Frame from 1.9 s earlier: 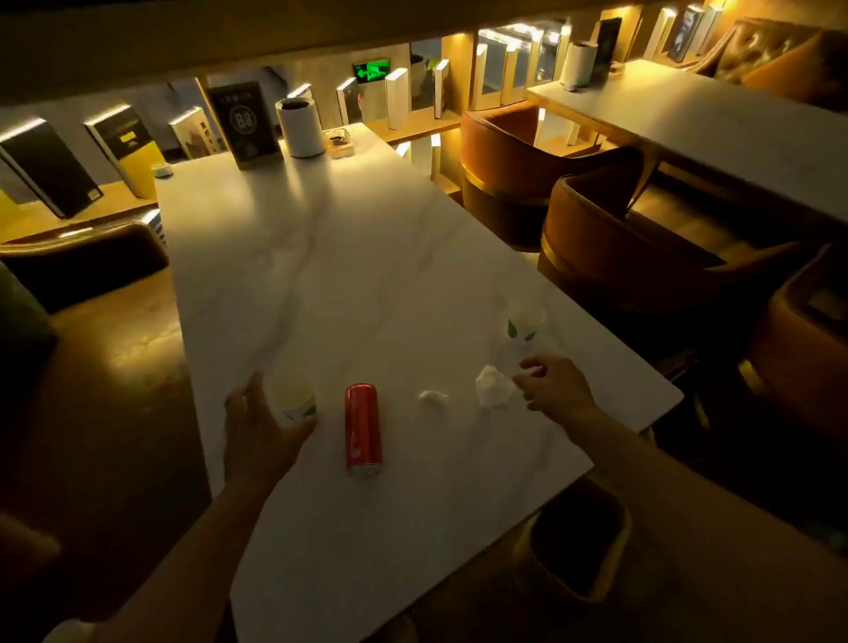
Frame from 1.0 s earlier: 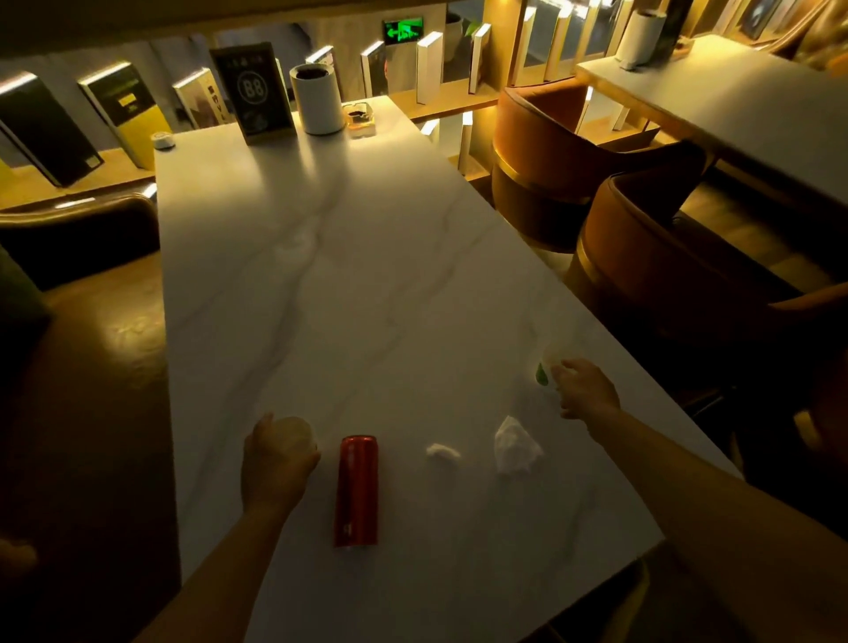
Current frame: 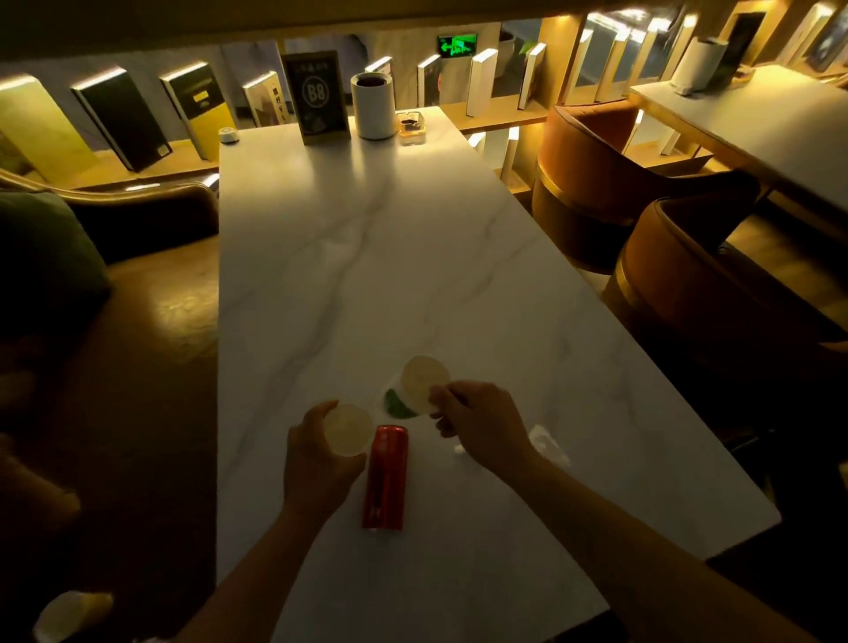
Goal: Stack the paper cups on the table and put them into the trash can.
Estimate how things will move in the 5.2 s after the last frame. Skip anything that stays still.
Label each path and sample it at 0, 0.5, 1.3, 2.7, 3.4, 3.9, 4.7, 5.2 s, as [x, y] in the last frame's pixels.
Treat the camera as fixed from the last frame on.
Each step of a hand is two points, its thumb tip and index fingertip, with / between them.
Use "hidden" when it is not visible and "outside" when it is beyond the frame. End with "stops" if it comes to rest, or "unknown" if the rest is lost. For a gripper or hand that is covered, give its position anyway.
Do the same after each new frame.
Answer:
white paper cup with green print: [346, 431] [327, 488] hidden hidden hidden hidden hidden outside
white paper cup with green leaf print: [417, 387] [336, 456] [190, 618] outside outside outside outside outside
yellow paper cup: [72, 615] [72, 615] [72, 615] [72, 615] [74, 616] outside outside outside
left hand: [367, 456]/[336, 403] [355, 495]/[328, 436] outside/[160, 598] outside outside outside outside outside
right hand: [435, 388]/[433, 410] [346, 446]/[342, 443] [260, 522]/[258, 517] outside [82, 641]/[88, 617] outside outside outside

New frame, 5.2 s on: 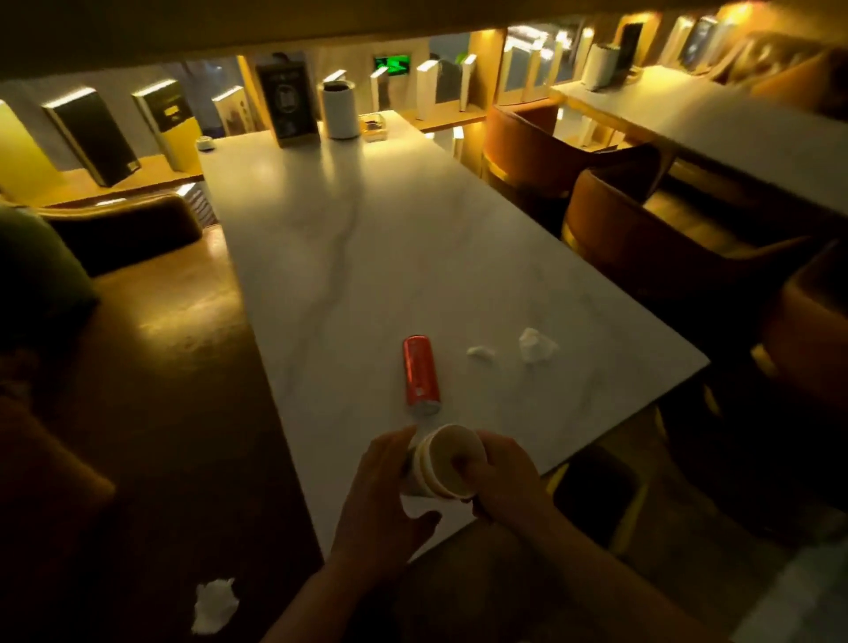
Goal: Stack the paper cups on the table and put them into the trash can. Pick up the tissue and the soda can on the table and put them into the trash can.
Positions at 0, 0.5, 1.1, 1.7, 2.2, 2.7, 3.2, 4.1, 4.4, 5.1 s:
white paper cup with green print: [416, 468] [629, 456] [632, 506] hidden hidden hidden hidden hidden hidden hidden
white paper cup with green leaf print: [427, 465] [641, 455] [635, 501] hidden hidden hidden hidden hidden hidden hidden
yellow paper cup: [449, 461] [662, 453] [640, 492] hidden hidden hidden hidden hidden hidden hidden
red soda can: [420, 373] [420, 373] [420, 373] [420, 373] [420, 373] [420, 373] [420, 373] [420, 373] [420, 366] [370, 400]
crumpled white tissue: [537, 346] [537, 346] [537, 346] [537, 346] [537, 346] [537, 346] [530, 344] hidden hidden [463, 385]
small twisted white tissue: [482, 353] [482, 353] [482, 353] [482, 353] [482, 353] [482, 353] [482, 353] [488, 360] [496, 363] [449, 366]
left hand: [442, 513]/[417, 430] [532, 436]/[519, 402] [550, 431]/[536, 399] [549, 434]/[534, 402] [548, 428]/[530, 396] [532, 419]/[512, 384] [516, 474]/[496, 436] [455, 429]/[447, 439] [442, 366]/[391, 366] [411, 396]/[371, 406]
right hand: [462, 459]/[453, 469] [673, 454]/[669, 460] [656, 494]/[658, 498] [652, 491]/[654, 501] [673, 461]/[676, 460] [610, 375]/[609, 371] [536, 347]/[523, 328] [493, 360]/[493, 360] [494, 365]/[495, 363] [454, 368]/[451, 371]

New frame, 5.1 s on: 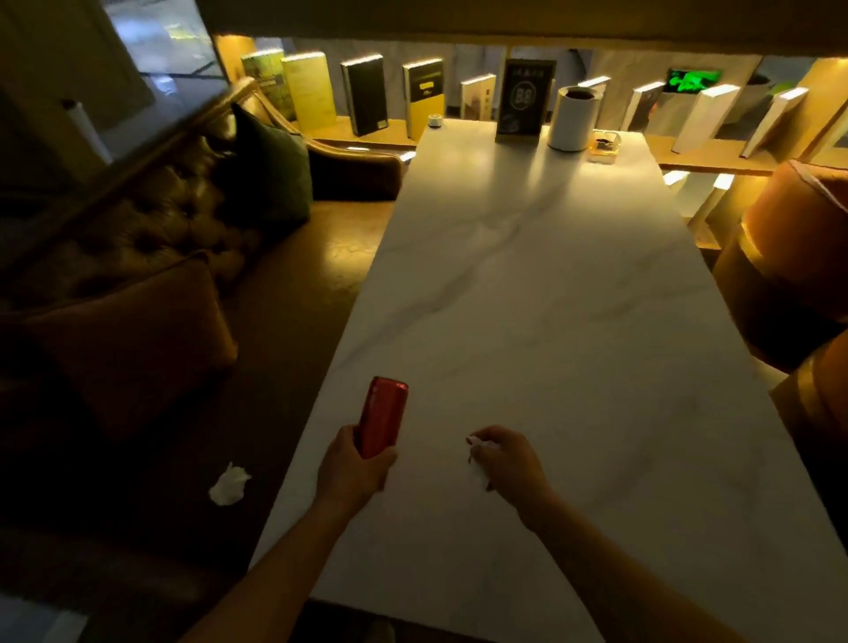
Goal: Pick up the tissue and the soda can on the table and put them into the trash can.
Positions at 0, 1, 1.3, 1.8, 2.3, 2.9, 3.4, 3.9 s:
red soda can: [380, 422] [92, 497] [104, 490] [133, 482] [146, 473] [118, 430] [150, 400] [241, 418]
crumpled white tissue: [481, 471] [216, 467] [218, 480] hidden hidden hidden hidden hidden
small twisted white tissue: [478, 441] [215, 443] [218, 458] hidden hidden [200, 398] [253, 407] [356, 467]
crumpled white tissue: [229, 485] [229, 485] [229, 485] [220, 490] [217, 482] [179, 410] [229, 411] [328, 458]
left hand: [402, 448]/[371, 430] [104, 505]/[69, 509] [110, 497]/[85, 500] [132, 484]/[113, 484] [144, 475]/[124, 475] [107, 442]/[92, 429] [127, 428]/[120, 388] [216, 461]/[216, 408]
right hand: [474, 449]/[466, 451] [200, 444]/[199, 446] [203, 462]/[200, 450] [221, 499]/[206, 472] [219, 471]/[222, 463] [177, 398]/[181, 392] [222, 411]/[224, 403] [322, 468]/[325, 458]

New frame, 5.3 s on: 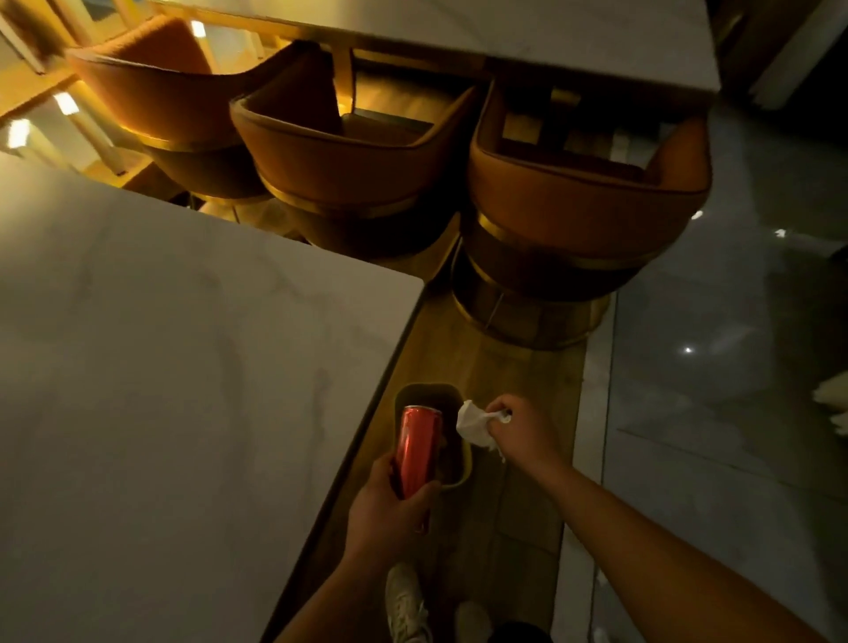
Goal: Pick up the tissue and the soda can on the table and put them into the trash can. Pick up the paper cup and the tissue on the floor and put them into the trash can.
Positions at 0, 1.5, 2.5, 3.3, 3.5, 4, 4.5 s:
red soda can: [417, 453] [419, 434] hidden hidden hidden hidden hidden
crumpled white tissue: [476, 424] [440, 445] hidden hidden hidden hidden hidden
left hand: [438, 479]/[398, 445] [432, 449]/[411, 425] [457, 448]/[439, 425] [531, 465]/[515, 433] [546, 468]/[536, 436] [588, 515]/[578, 489] [606, 560]/[613, 518]
right hand: [490, 419]/[489, 413] [451, 440]/[446, 429] [483, 439]/[481, 433] [578, 457]/[573, 448] [600, 470]/[594, 463] [637, 529]/[636, 520] [655, 575]/[651, 561]

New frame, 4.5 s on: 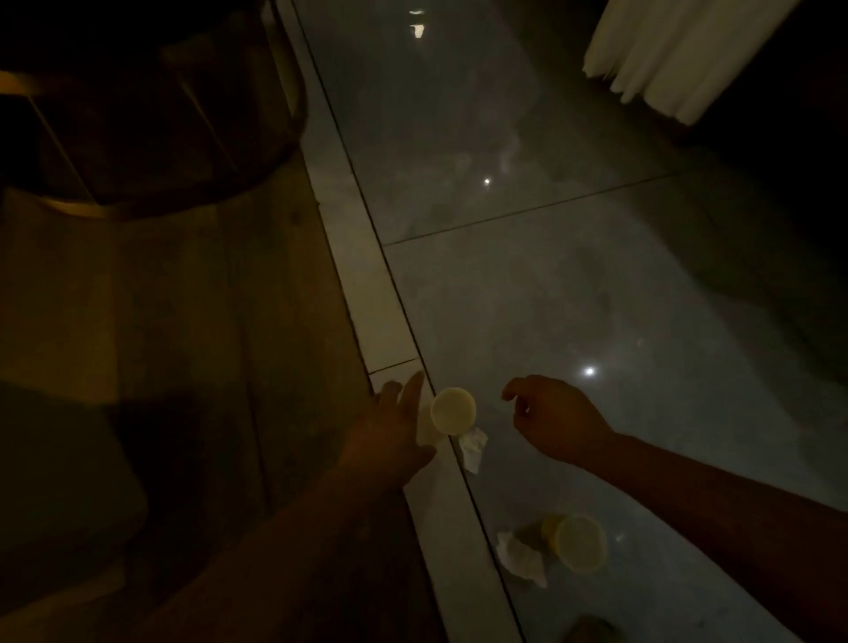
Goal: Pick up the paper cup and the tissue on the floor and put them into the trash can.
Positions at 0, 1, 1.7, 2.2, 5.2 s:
white paper cup: [449, 414] [471, 429] [442, 435] [419, 431] hidden
yellow paper cup: [574, 541] [572, 530] [509, 449] [455, 442] hidden
folded white tissue: [473, 448] [473, 448] [473, 448] [473, 448] [326, 402]
crumpled white tissue: [521, 558] [521, 558] [521, 558] [521, 558] [324, 405]
left hand: [438, 446]/[418, 367] [474, 454]/[470, 396] [434, 462]/[448, 404] [434, 458]/[435, 389] unknown
right hand: [518, 410]/[505, 392] [573, 501]/[573, 495] [514, 399]/[508, 396] [458, 396]/[453, 385] [318, 387]/[309, 381]

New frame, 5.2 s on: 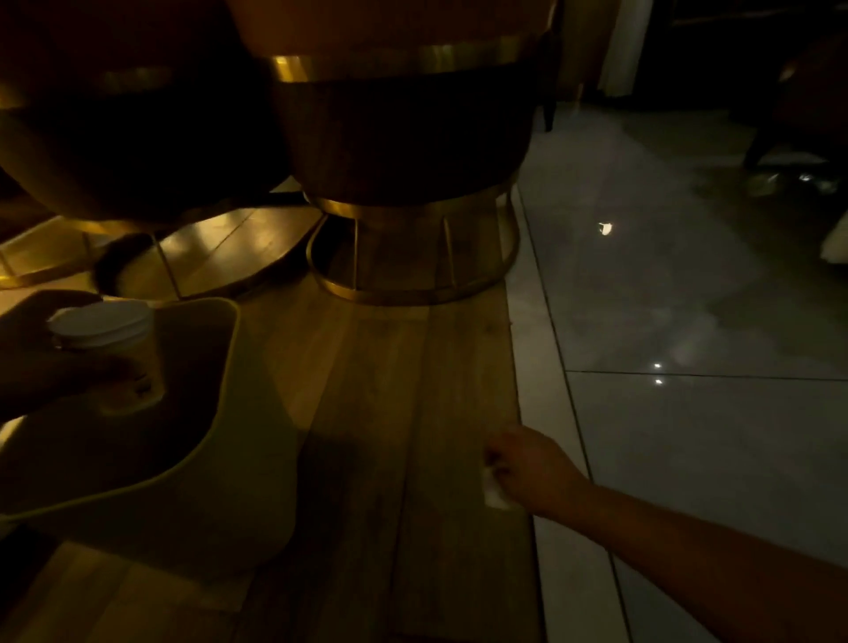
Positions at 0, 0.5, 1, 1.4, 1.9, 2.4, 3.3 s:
folded white tissue: [497, 489] [459, 464] [413, 395] [386, 372] [223, 324] [97, 373] hidden
crumpled white tissue: [497, 489] [452, 463] [406, 393] [379, 369] [213, 320] [83, 371] hidden
right hand: [496, 467]/[487, 459] [458, 436]/[446, 438] [410, 374]/[401, 368] [384, 353]/[384, 339] [373, 360]/[364, 340] [333, 369]/[323, 351] [95, 325]/[108, 318]

